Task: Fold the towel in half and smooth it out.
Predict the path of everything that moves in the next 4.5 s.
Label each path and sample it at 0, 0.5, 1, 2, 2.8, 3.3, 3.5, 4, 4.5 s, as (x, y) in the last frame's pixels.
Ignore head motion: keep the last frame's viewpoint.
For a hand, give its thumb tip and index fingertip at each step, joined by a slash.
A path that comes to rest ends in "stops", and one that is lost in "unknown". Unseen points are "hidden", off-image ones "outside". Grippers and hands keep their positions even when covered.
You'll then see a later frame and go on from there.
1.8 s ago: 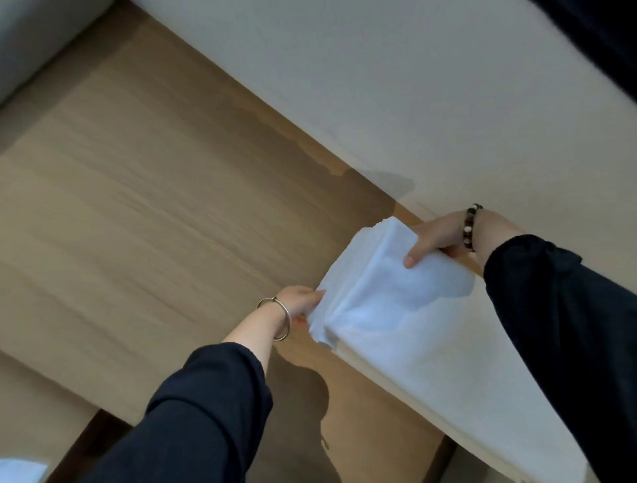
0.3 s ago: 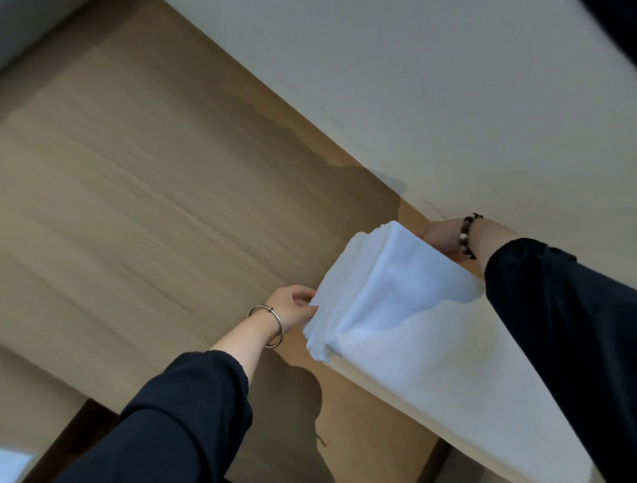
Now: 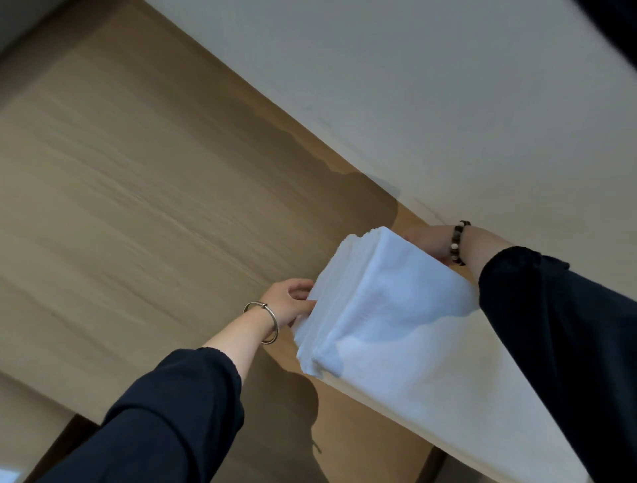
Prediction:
folded white towel: (446, 361) (425, 355) (422, 344) (425, 348) (424, 337) (443, 361) (443, 361) (455, 371) (463, 373)
left hand: (319, 304)/(317, 285) (334, 278)/(332, 257) (336, 280)/(337, 261) (340, 252)/(342, 245) (344, 250)/(346, 242) (297, 320)/(303, 307) (300, 343)/(303, 318) (296, 334)/(298, 324) (325, 349)/(318, 335)
right hand: (386, 264)/(383, 269) (379, 262)/(385, 261) (376, 264)/(376, 266) (384, 255)/(379, 258) (382, 244)/(387, 248) (308, 259)/(318, 264) (287, 340)/(321, 313) (314, 317)/(335, 314) (359, 317)/(326, 304)

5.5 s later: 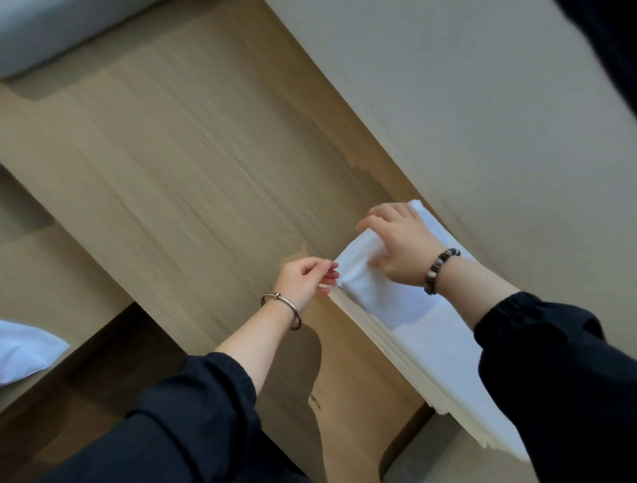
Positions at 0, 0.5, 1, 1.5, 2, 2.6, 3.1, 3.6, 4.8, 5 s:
left hand: (328, 264)/(338, 268) (374, 256)/(369, 251) (379, 247)/(382, 234) (324, 264)/(335, 258) (304, 297)/(315, 281) (330, 273)/(332, 267) (330, 277)/(332, 270) (336, 273)/(335, 273) (327, 264)/(330, 268) (339, 273)/(341, 278)
right hand: (373, 253)/(359, 228) (439, 216)/(441, 235) (450, 215)/(446, 244) (386, 234)/(389, 213) (336, 336)/(324, 345) (345, 301)/(340, 297) (348, 298)/(350, 297) (347, 301)/(345, 298) (351, 307)/(347, 305) (360, 316)/(356, 310)

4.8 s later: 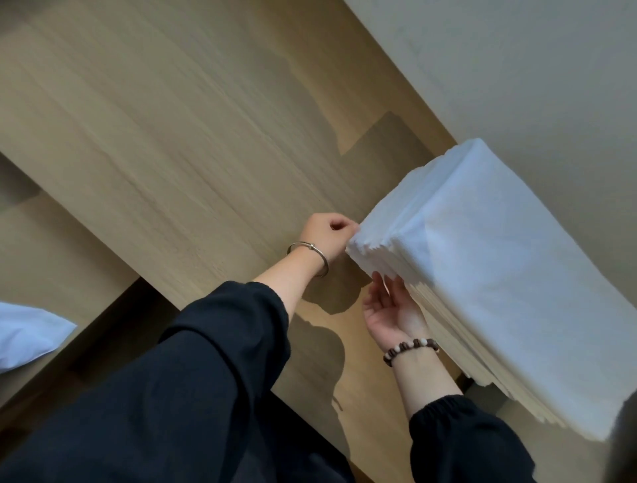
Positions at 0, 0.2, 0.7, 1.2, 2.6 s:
left hand: (355, 226)/(359, 230) (370, 236)/(373, 241) (365, 232)/(367, 242) (368, 255)/(366, 249) (494, 226)/(510, 189)
right hand: (386, 274)/(380, 272) (397, 283)/(391, 277) (390, 276)/(388, 273) (385, 290)/(368, 304) (570, 310)/(595, 294)

